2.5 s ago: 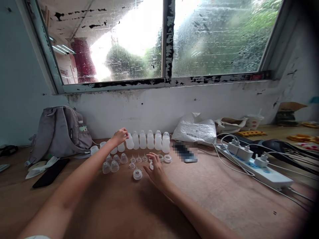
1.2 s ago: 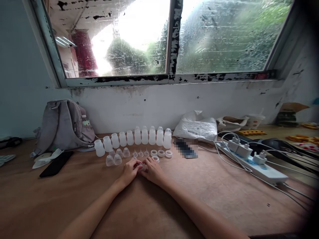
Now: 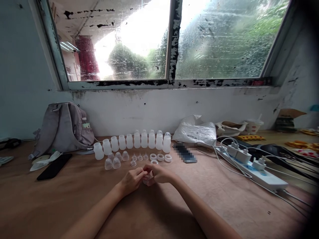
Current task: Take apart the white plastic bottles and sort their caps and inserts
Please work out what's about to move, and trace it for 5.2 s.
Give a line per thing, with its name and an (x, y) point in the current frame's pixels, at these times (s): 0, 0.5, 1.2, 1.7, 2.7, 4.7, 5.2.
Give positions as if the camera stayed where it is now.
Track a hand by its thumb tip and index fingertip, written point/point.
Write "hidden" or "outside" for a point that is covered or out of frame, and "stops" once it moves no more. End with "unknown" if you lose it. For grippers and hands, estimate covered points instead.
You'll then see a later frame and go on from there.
white plastic bottle: (137, 140) (137, 140) (137, 140) (137, 140) (137, 140) (167, 150) (163, 154)
white screw ring: (148, 179) (153, 190) (155, 175) (164, 169) (163, 164) stops
clear silicone nipple: hidden (151, 186) (139, 166) (139, 162) stops
clear dome cap: (137, 133) (137, 133) (137, 133) (137, 133) (137, 133) (133, 170) (124, 165)
white screw ring: (137, 135) (137, 135) (137, 135) (137, 135) (137, 135) (158, 148) (154, 154)
clear silicone nipple: hidden hidden hidden hidden hidden (154, 148) (150, 155)
left hand: (144, 178)/(149, 176) (147, 187)/(154, 184) (138, 167)/(139, 160) (140, 163)/(141, 156) (140, 161)/(139, 158) (136, 174)/(134, 165) (127, 166)/(125, 158)
right hand: (149, 186)/(144, 173) (162, 195)/(148, 183) (160, 179)/(151, 171) (163, 175)/(160, 167) (164, 168)/(165, 161) (174, 145)/(171, 149) (170, 146)/(169, 152)

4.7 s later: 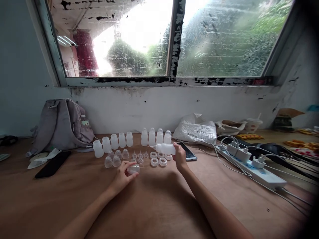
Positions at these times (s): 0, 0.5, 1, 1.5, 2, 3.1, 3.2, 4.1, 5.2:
white plastic bottle: (167, 149) (164, 153) (162, 153) (151, 161) (139, 170) (144, 162) (146, 161) (148, 153) (138, 140)
clear dome cap: (134, 169) (125, 164) (124, 160) stops
white screw ring: (159, 147) (155, 153) (153, 154) (134, 166) (128, 174) (134, 165) (134, 166) (140, 174) (140, 174)
clear silicone nipple: (155, 147) (151, 154) (148, 154) hidden hidden (130, 166) (130, 168) (140, 172) (140, 172)
left hand: (136, 173)/(135, 164) (127, 165)/(125, 157) (123, 164)/(124, 156) (133, 170)/(133, 159) (130, 175)/(130, 173) (130, 164)/(129, 172) (128, 162)/(127, 175) (136, 159)/(136, 155) (138, 134)/(138, 136)
right hand: (175, 144)/(172, 149) (171, 145)/(170, 151) (168, 146)/(167, 151) unknown

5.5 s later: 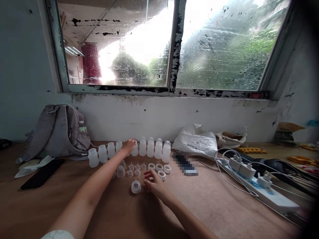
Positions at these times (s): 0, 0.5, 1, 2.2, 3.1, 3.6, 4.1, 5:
white screw ring: (136, 187) (136, 187) (134, 187) (130, 187) (131, 188) (129, 188) (166, 180) (168, 177)
clear silicone nipple: (136, 185) (136, 185) (134, 186) (143, 175) (143, 173) stops
left hand: (135, 143)/(136, 144) (135, 171)/(137, 169) (134, 193)/(135, 185) (132, 191)/(131, 185) (134, 193)/(134, 183) (127, 181)/(130, 178) (133, 190)/(134, 190) (133, 192)/(135, 191)
right hand: (145, 181)/(145, 175) (144, 183)/(141, 180) (134, 190)/(135, 185) (144, 178)/(143, 173) (145, 173)/(144, 167) (133, 191)/(132, 187) (165, 182)/(163, 178) (172, 179)/(173, 176)

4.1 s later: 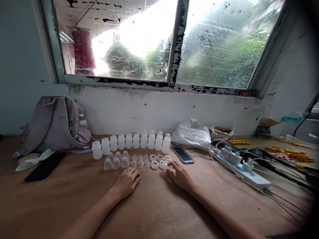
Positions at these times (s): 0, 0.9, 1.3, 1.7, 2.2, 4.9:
white plastic bottle: (144, 141) (144, 141) (144, 141) (144, 141) (145, 144) (129, 168)
clear dome cap: (145, 132) (145, 132) (145, 132) (145, 132) hidden (149, 141)
white screw ring with nipple: (145, 135) (145, 135) (145, 135) (145, 135) hidden (130, 156)
left hand: (140, 177)/(141, 178) (140, 179)/(141, 178) (139, 179)/(141, 178) (139, 179)/(141, 178) (138, 177)/(141, 169) (134, 166)/(130, 161)
right hand: (168, 169)/(166, 166) (174, 167)/(174, 165) (172, 164)/(173, 165) (147, 138)/(146, 131) (146, 141)/(148, 137) (150, 136)/(150, 135)

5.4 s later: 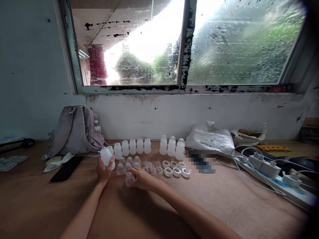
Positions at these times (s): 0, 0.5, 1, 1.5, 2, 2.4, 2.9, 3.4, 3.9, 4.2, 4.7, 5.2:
white plastic bottle: (107, 158) (109, 158) (120, 162) (143, 182) (141, 187) (143, 186) (140, 176) (137, 172) (139, 171) (151, 152) (155, 148) (154, 146)
clear dome cap: (130, 179) (119, 178) stops
white screw ring with nipple: (105, 152) (108, 152) (123, 156) (142, 164) (144, 165) (146, 166) (154, 156) (152, 188) stops
left hand: (112, 156)/(106, 154) (114, 158)/(108, 154) (127, 162)/(118, 154) (148, 177)/(147, 173) (142, 183)/(150, 182) (145, 181)/(151, 180) (143, 171)/(144, 169) (140, 167)/(139, 165) (144, 170)/(139, 162) (141, 169)/(137, 164) (155, 190)/(154, 182) (154, 188)/(154, 182)
right hand: (131, 186)/(127, 173) (129, 189)/(125, 183) (132, 168)/(132, 154) (135, 165)/(137, 165) (146, 160)/(142, 159) (144, 157)/(146, 161) (152, 158)/(150, 157) (148, 168)/(147, 168) (143, 161)/(142, 159) (155, 147)/(154, 147) (158, 144)/(156, 144) (155, 143)/(155, 141)

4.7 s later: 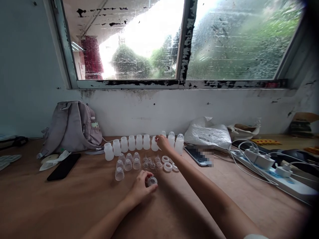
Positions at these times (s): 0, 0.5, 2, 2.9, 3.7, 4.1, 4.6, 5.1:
right hand: (157, 140)/(155, 140) (155, 139)/(154, 136) (153, 160)/(153, 160) (154, 153)/(153, 154) (154, 156)/(153, 157) (153, 157)/(153, 157) (152, 166)/(153, 162) (153, 164)/(153, 163)

